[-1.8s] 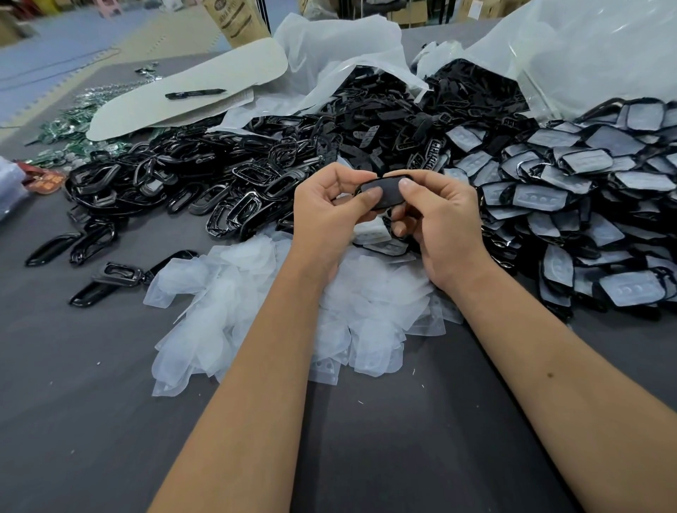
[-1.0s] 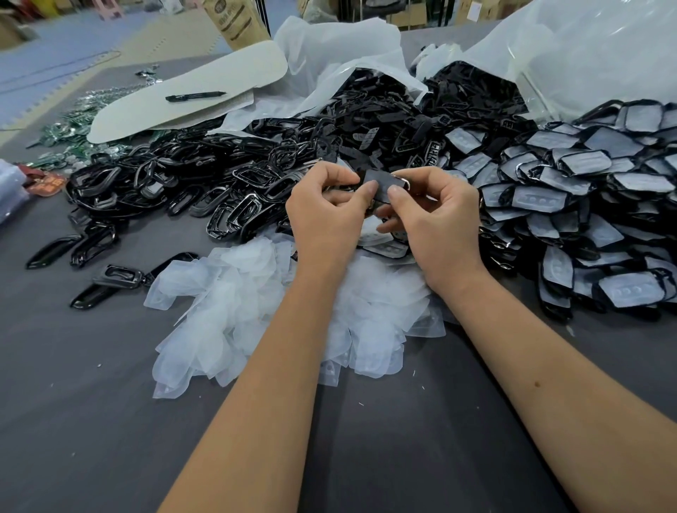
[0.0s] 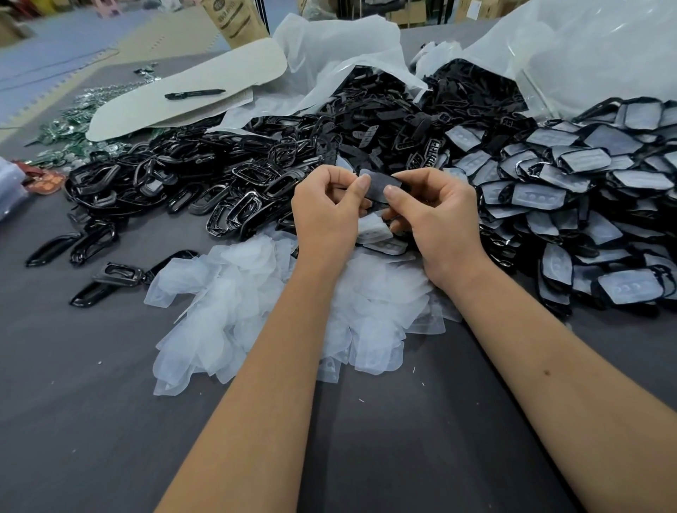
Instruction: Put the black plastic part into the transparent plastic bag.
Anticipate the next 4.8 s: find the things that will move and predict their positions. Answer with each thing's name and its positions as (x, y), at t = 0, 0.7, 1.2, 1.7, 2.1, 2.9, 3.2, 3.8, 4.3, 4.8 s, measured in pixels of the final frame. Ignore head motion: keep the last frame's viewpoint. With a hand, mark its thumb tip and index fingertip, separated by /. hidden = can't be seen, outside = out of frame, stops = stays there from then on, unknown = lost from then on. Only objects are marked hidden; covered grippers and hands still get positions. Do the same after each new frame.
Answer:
black plastic shell with translucent cover: (380, 187) (385, 191) (386, 193) (382, 199) (379, 197) (374, 173) stops
left hand: (360, 180)/(355, 190) (373, 189)/(373, 177) (382, 196)/(380, 186) (372, 197)/(373, 192) (370, 196)/(371, 191) (364, 181)/(370, 179) (358, 178)/(366, 182) (367, 183)/(370, 185) (365, 179)/(366, 186) (365, 184)/(365, 183)
right hand: (388, 192)/(391, 184) (391, 192)/(389, 177) (397, 191)/(400, 185) (397, 193)/(395, 192) (392, 192)/(391, 188) (389, 176)/(386, 182) (389, 194)/(379, 168) (390, 195)/(395, 171) (399, 184)/(386, 183) (389, 190)/(380, 197)

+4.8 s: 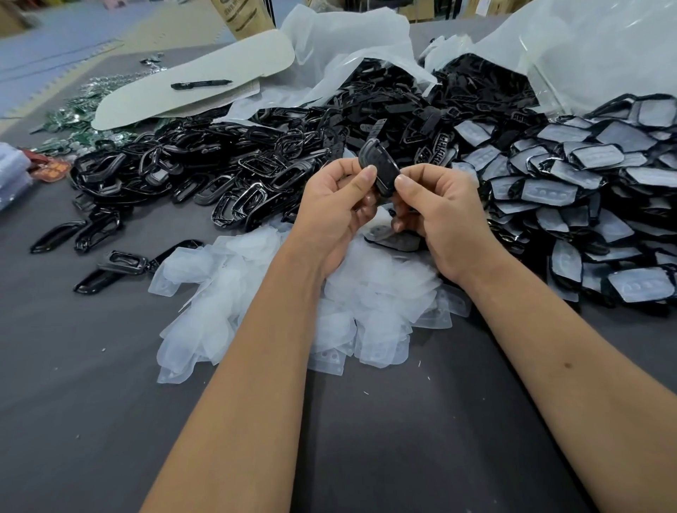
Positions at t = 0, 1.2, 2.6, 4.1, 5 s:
black plastic shell with translucent cover: (380, 167) (397, 165) (372, 188) (571, 134) hidden
left hand: (373, 177)/(373, 175) (377, 178)/(387, 178) (365, 190)/(371, 191) (547, 147)/(553, 113) (318, 209)/(313, 193)
right hand: (397, 183)/(388, 189) (399, 181)/(394, 178) (400, 186)/(389, 180) (593, 123)/(603, 127) (361, 183)/(349, 172)

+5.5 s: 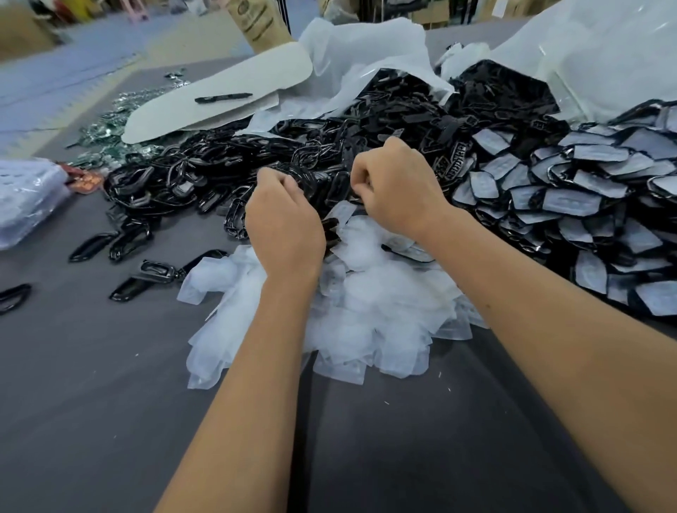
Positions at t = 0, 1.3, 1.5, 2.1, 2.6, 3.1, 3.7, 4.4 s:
black plastic oval frame: hidden (323, 177) (318, 181) (365, 181) (395, 200) (396, 205) (398, 204) (372, 200)
small black plastic insert: hidden (360, 264) (353, 273) (395, 212) (423, 196) (412, 195) (410, 197) (418, 193)
left hand: (280, 178)/(290, 186) (326, 180)/(326, 163) (315, 183)/(322, 163) (352, 196)/(364, 171) (376, 206)/(387, 192) (375, 209)/(387, 196) (371, 204)/(389, 192) (369, 203)/(379, 185)
right hand: (364, 178)/(357, 185) (374, 216)/(366, 213) (340, 265)/(338, 257) (394, 194)/(393, 209) (436, 204)/(430, 185) (415, 207)/(427, 206) (429, 203)/(430, 192) (426, 200)/(434, 196)

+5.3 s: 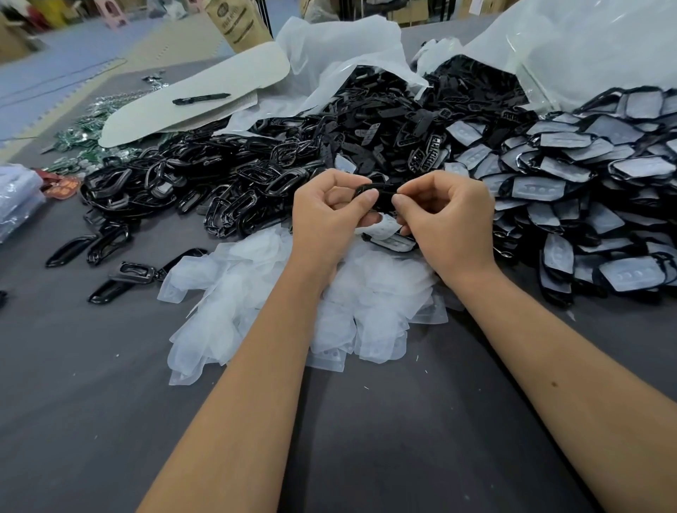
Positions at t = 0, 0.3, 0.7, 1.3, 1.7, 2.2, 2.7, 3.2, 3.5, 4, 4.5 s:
black plastic oval frame: (379, 197) (381, 195) (380, 197) (323, 178) (343, 180) (362, 195) (368, 197) (373, 201) stops
small black plastic insert: (385, 193) (386, 192) (384, 194) (326, 177) (346, 179) (364, 194) hidden hidden hidden hidden hidden
small translucent plastic bag: hidden hidden hidden hidden (391, 189) (395, 181) (396, 191) (380, 199) stops
left hand: (370, 199)/(368, 191) (371, 198)/(366, 191) (376, 207)/(364, 199) (322, 187)/(307, 181) (340, 188)/(342, 172) (357, 206)/(362, 186) (361, 206)/(366, 188) (349, 181)/(375, 189) (355, 185)/(378, 191) (371, 206)/(375, 192) (371, 203)/(377, 193)
right hand: (399, 196)/(400, 195) (391, 193)/(400, 189) (390, 196)/(401, 196) (321, 341)/(335, 317) (379, 198)/(402, 196) (394, 192)/(405, 196) (404, 185)/(403, 172) (396, 186)/(396, 187) (392, 187)/(400, 199) (394, 184)/(403, 198) (389, 187)/(396, 198)

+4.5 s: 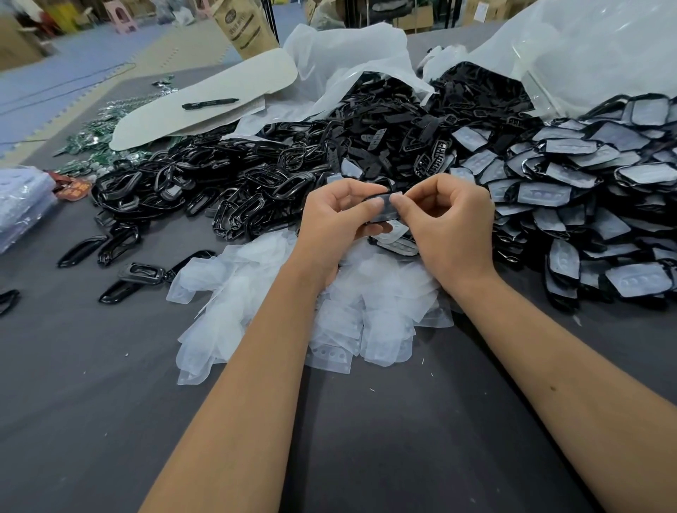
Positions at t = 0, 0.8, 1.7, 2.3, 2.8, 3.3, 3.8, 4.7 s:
black plastic oval frame: (385, 206) (385, 205) (387, 204) (381, 206) (365, 200) (386, 181) (384, 185) (386, 190)
small translucent plastic bag: (386, 207) (386, 206) (388, 205) (383, 206) (365, 199) hidden hidden hidden
left hand: (377, 207)/(383, 197) (379, 209)/(384, 194) (380, 207)/(385, 194) (375, 211)/(381, 194) (352, 191)/(366, 192) (368, 189)/(378, 184) (368, 189)/(376, 192) (370, 192)/(377, 190)
right hand: (396, 192)/(403, 202) (394, 197)/(403, 198) (395, 202)/(396, 198) (402, 191)/(397, 202) (376, 210)/(376, 189) (402, 184)/(396, 194) (402, 198)/(409, 174) (404, 193)/(404, 180)

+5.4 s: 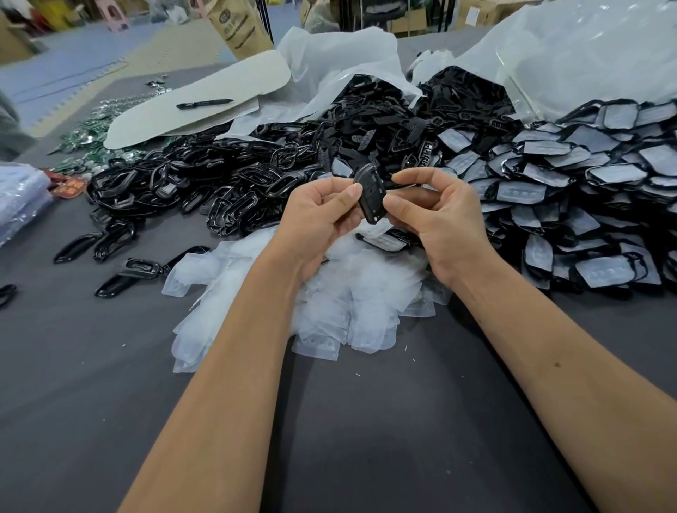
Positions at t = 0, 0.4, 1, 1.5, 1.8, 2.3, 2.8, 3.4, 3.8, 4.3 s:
black plastic oval frame: (371, 194) (451, 167) (573, 160) hidden hidden hidden hidden hidden hidden hidden
black plastic oval frame: hidden hidden hidden hidden hidden hidden hidden (356, 206) (352, 196) (349, 187)
small black plastic insert: hidden hidden hidden hidden hidden (327, 174) (395, 187) (407, 183) (390, 187) (392, 190)
left hand: (354, 193)/(363, 193) (419, 173)/(440, 159) (535, 156)/(549, 152) (323, 190)/(334, 190) (277, 222)/(275, 207) (252, 180)/(260, 179) (270, 164)/(271, 165) (342, 182)/(345, 188) (338, 181)/(350, 182) (360, 200)/(341, 168)
right hand: (386, 203)/(395, 182) (476, 174)/(459, 155) (613, 151)/(574, 144) (357, 198)/(346, 200) (310, 220)/(291, 215) (335, 189)/(337, 195) (400, 192)/(398, 198) (404, 187)/(425, 215) (383, 179)/(417, 217) (405, 196)/(396, 184)

